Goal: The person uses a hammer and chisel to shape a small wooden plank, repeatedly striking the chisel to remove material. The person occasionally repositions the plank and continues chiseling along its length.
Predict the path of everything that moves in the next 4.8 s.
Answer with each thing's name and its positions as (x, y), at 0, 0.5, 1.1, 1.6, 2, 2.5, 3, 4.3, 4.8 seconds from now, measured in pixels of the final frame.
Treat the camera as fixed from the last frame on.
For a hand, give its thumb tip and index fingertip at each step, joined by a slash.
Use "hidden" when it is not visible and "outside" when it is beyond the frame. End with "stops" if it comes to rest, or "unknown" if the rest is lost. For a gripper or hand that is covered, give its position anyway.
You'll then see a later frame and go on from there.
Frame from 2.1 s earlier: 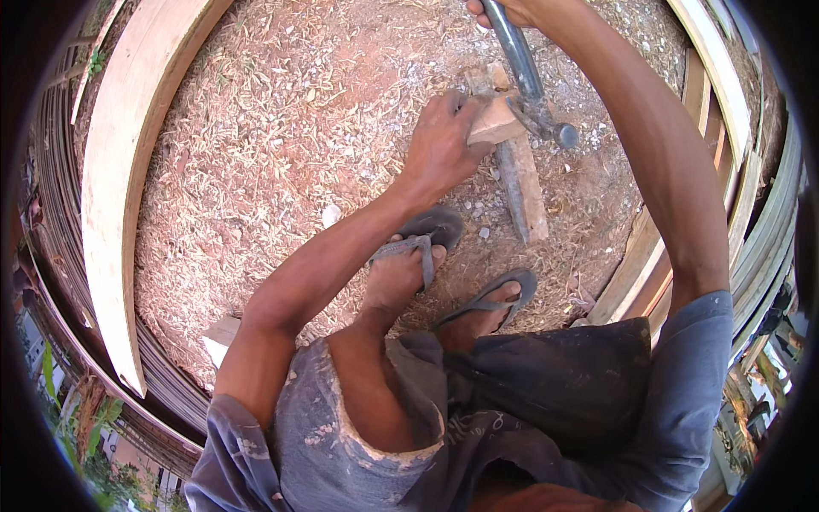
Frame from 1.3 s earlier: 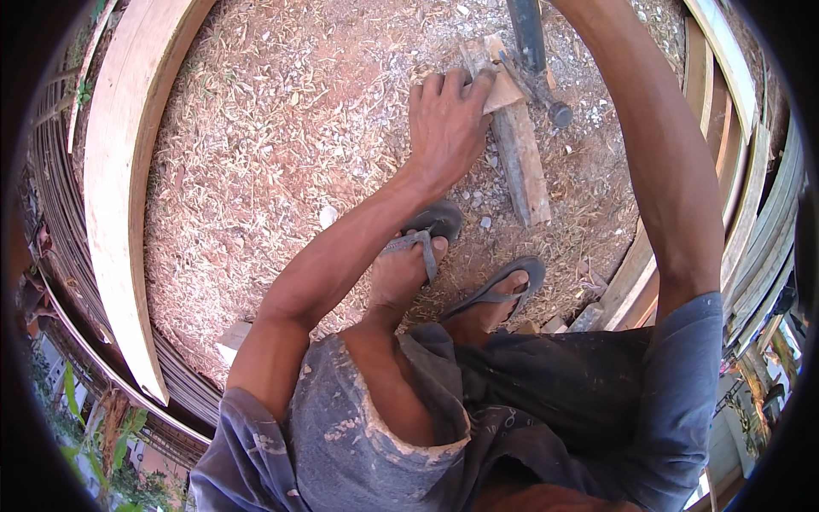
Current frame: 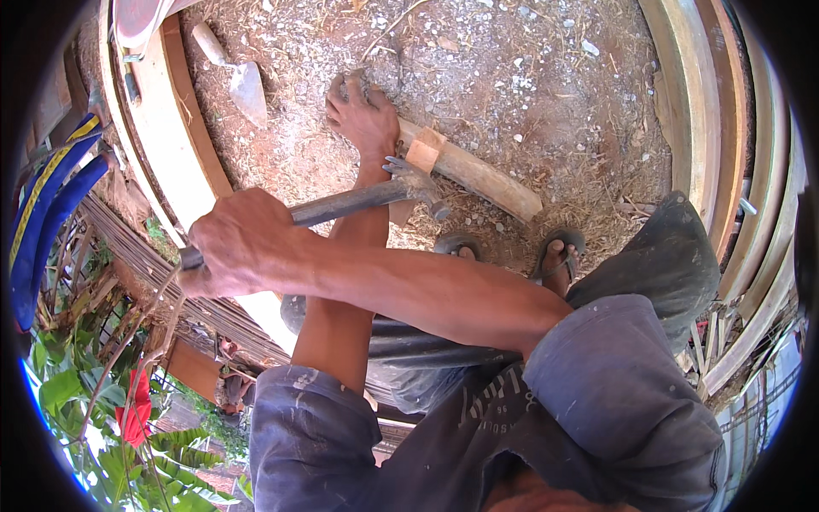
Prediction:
metal claw hammer: (343, 205) (520, 258) (564, 157) (609, 162) (640, 179) (619, 228) (608, 205) (570, 189) (589, 200)
pale weathered plank with nail holes: (467, 169) (467, 169) (462, 169) (465, 170) (426, 210) (432, 162) (428, 158) (512, 138) (545, 134)
left hand: (374, 89)/(360, 72) (368, 91)/(352, 75) (381, 70)/(364, 56) (390, 140)/(398, 111) (348, 156)/(347, 178) (357, 163)/(329, 142) (328, 144)/(340, 138) (474, 202)/(488, 174) (497, 175)/(517, 138)
right hand: (194, 279)/(236, 257) (491, 381)/(511, 330) (555, 134)/(554, 137) (617, 144)/(605, 141) (632, 170)/(636, 159) (609, 236)/(603, 210) (605, 250)/(618, 209) (546, 197)/(541, 168) (569, 209)/(568, 176)

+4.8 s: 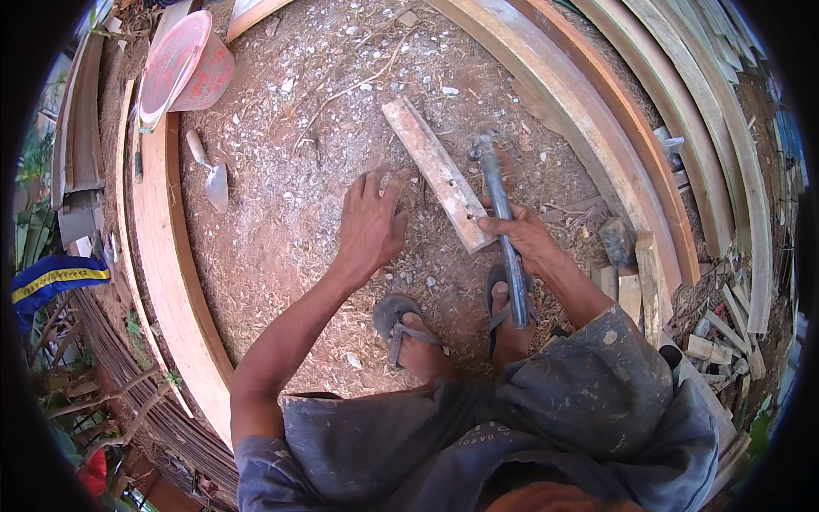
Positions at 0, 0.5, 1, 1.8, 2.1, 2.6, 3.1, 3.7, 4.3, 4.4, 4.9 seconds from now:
metal claw hammer: (500, 211) (622, 151) (609, 131) (707, 112) (613, 84) (636, 144) (508, 188) (516, 132) (455, 124) (446, 120) (425, 94)
pale weathered plank with nail holes: (439, 173) (476, 153) (500, 88) (499, 92) (502, 91) (442, 130) (403, 163) (440, 207) (450, 197) (449, 198) (461, 179)
left hand: (402, 215)/(402, 169) (410, 186)/(411, 133) (481, 134)/(447, 99) (487, 143)/(452, 110) (485, 143)/(454, 110) (425, 117)/(455, 152) (381, 164)/(402, 170) (457, 236)/(444, 237) (478, 225)/(472, 237) (477, 227)/(470, 239) (483, 212)/(472, 225)
right hand: (479, 221)/(476, 204) (597, 154)/(603, 138) (596, 139)/(597, 133) (664, 92)/(641, 77) (608, 80)/(593, 99) (621, 160)/(603, 162) (512, 178)/(496, 158) (520, 101)/(515, 109) (412, 47)/(436, 68) (402, 42)/(423, 62) (352, 1)/(377, 16)

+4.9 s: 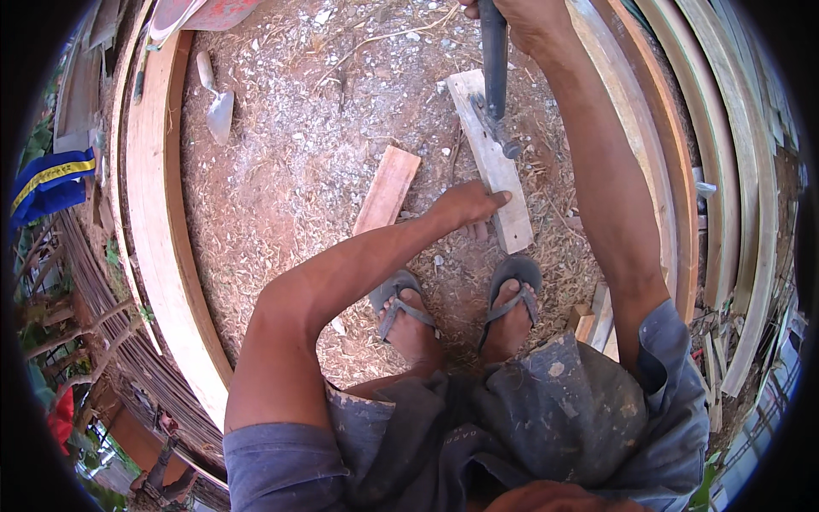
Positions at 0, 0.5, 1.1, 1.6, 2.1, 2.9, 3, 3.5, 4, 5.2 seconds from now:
metal claw hammer: (494, 64) (502, 72) (401, 23) (553, 72) (542, 58) (564, 218) (559, 219) (564, 187) stops
pale weathered plank with nail holes: (491, 160) (488, 180) (488, 180) (488, 180) (488, 180) (488, 180) (488, 180) (488, 180) (469, 169) (461, 182)
left hand: (505, 200)/(488, 208) (449, 34)/(435, 47) (473, 69)/(451, 40) (455, 72)/(435, 50) (456, 73)/(438, 51) (478, 106)/(477, 88) (466, 135)/(466, 120) (386, 93)/(381, 75) (435, 98)/(432, 82) (434, 120)/(427, 84)
right hand: outside outside outside/(371, 17) (430, 11)/(448, 60) (380, 60)/(442, 78) (668, 241)/(650, 239) (654, 246)/(637, 247) (605, 252)/(598, 252) (462, 250)/(497, 212) (455, 246)/(488, 213)

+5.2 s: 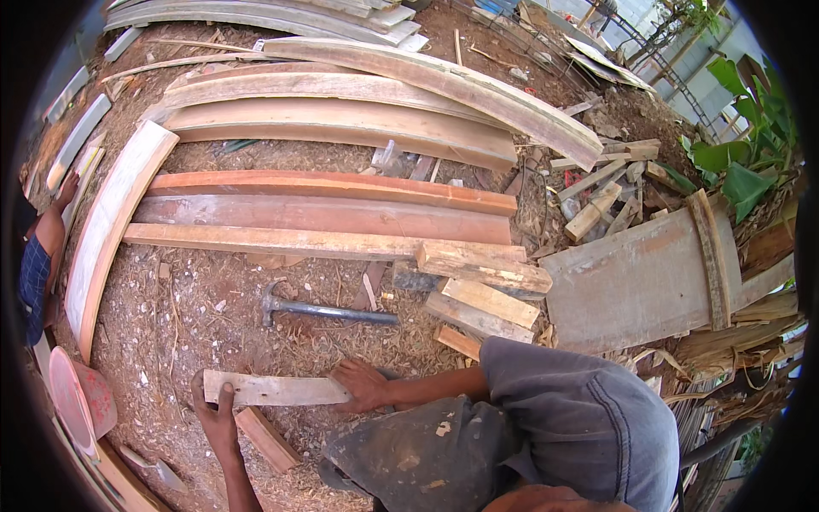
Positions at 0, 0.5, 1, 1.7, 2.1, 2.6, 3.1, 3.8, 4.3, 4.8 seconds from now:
pale weathered plank with nail holes: (278, 389) (276, 392) (293, 342) (327, 316) (464, 309) (457, 319) (457, 319) (457, 319) (457, 319) hidden
orange-brown wooden block: (459, 343) (459, 343) (459, 343) (459, 343) (459, 343) (464, 368) (455, 344) (453, 296) (447, 297) (447, 297)
left hand: (223, 385)/(204, 370) (200, 391)/(199, 376) (259, 418)/(234, 404) (271, 431)/(236, 414) (266, 427)/(234, 405) (265, 427)/(233, 408) (263, 427)/(231, 409) (254, 322)/(245, 307) (373, 223)/(362, 205) (364, 229)/(350, 216)
right hand: (335, 410)/(326, 372) (336, 413)/(325, 373) (351, 381)/(350, 356) (393, 362)/(394, 316) (517, 345)/(527, 307) (491, 397)/(490, 359) (498, 365)/(483, 332) (480, 322)/(492, 253) (472, 330)/(486, 261) (468, 321)/(481, 268)

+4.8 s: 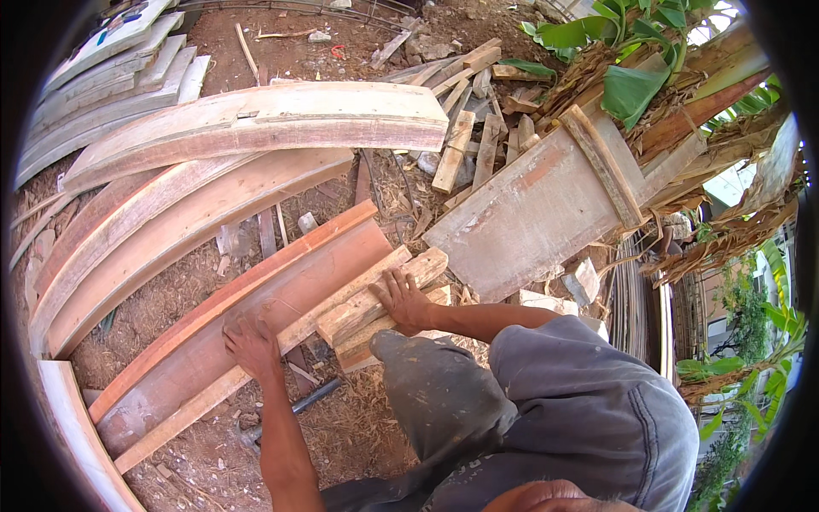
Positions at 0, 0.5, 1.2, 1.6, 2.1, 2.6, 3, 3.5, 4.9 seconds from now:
long timber with protruding nails: (488, 151) (488, 151) (488, 151) (488, 151) (488, 151) (488, 151) (488, 151) (478, 167) (436, 129)
left hand: (257, 320)/(237, 316) (258, 312)/(245, 303) (346, 214)/(334, 215) (353, 218)/(341, 215) (343, 234)/(335, 226) unknown
right hand: (391, 331)/(373, 282) (365, 323)/(351, 296) (430, 193)/(426, 193) (397, 136)/(401, 137) (413, 126)/(419, 123) (440, 127)/(464, 121) (448, 130)/(476, 130) (475, 153)/(493, 165) (433, 126)/(444, 140)

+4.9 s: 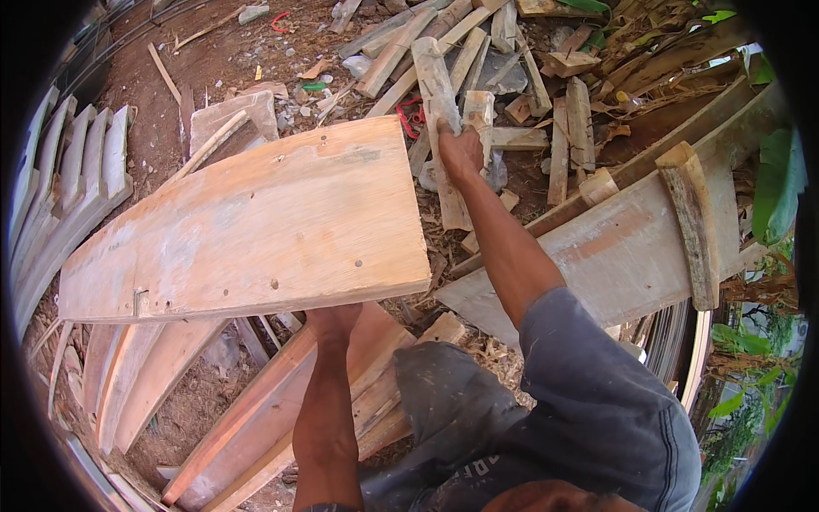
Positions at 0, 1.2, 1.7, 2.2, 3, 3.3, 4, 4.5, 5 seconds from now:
metal claw hammer: hidden (322, 486) (322, 486) (322, 486) (319, 495) (301, 460) (299, 450) (299, 447) (306, 453)
long timber with protruding nails: (442, 128) (454, 278) (437, 353) (346, 439) outside (329, 510) (335, 511) (333, 505) outside
left hand: (349, 281)/(336, 268) (338, 271)/(322, 267) (397, 438)/(374, 415) (406, 479)/(373, 455) outside outside outside outside outside
right hand: (437, 120)/(459, 130) (462, 281)/(456, 270) (450, 369)/(435, 342) (386, 465)/(358, 430) (368, 482)/(342, 475) (331, 452)/(312, 442) (330, 438)/(315, 431) (329, 437)/(315, 428) (338, 444)/(320, 438)

